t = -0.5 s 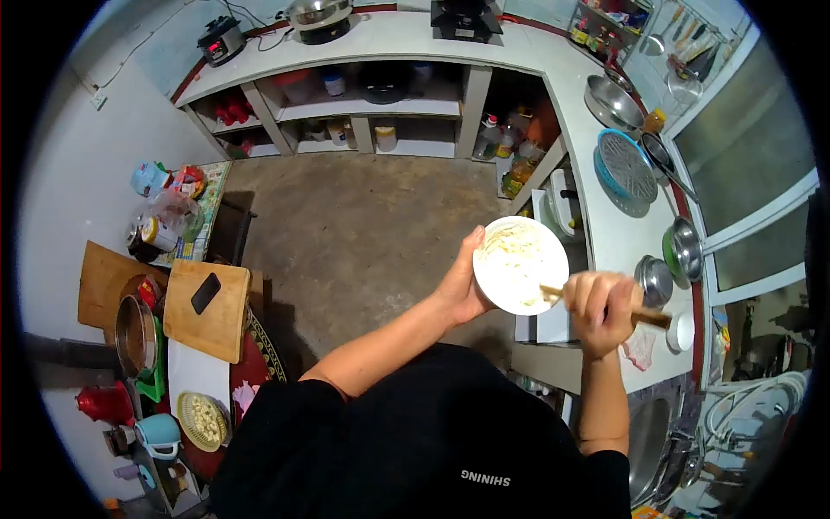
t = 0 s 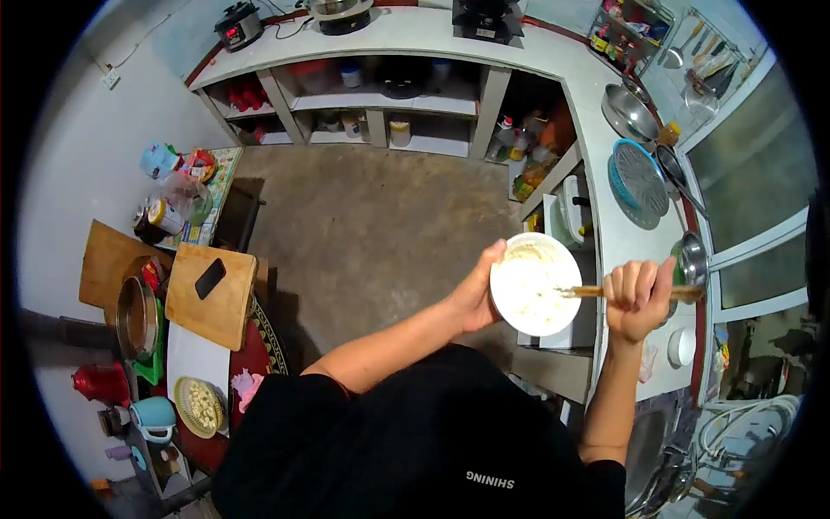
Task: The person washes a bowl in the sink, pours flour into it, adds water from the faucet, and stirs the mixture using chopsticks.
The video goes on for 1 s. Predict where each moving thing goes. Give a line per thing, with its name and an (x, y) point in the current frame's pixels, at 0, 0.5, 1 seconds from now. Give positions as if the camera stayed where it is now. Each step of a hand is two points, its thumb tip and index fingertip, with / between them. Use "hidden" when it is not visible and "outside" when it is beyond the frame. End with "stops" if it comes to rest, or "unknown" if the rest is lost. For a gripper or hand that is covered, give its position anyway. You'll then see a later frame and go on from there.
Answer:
white bowl of flour dough: (536, 284) (552, 316) (553, 317)
wooden chopsticks: (629, 292) (621, 283) (634, 272)
left hand: (504, 239)/(542, 255) (528, 268)/(559, 288) (533, 266)/(561, 285)
right hand: (671, 259)/(642, 303) (653, 254)/(634, 276) (650, 240)/(632, 286)

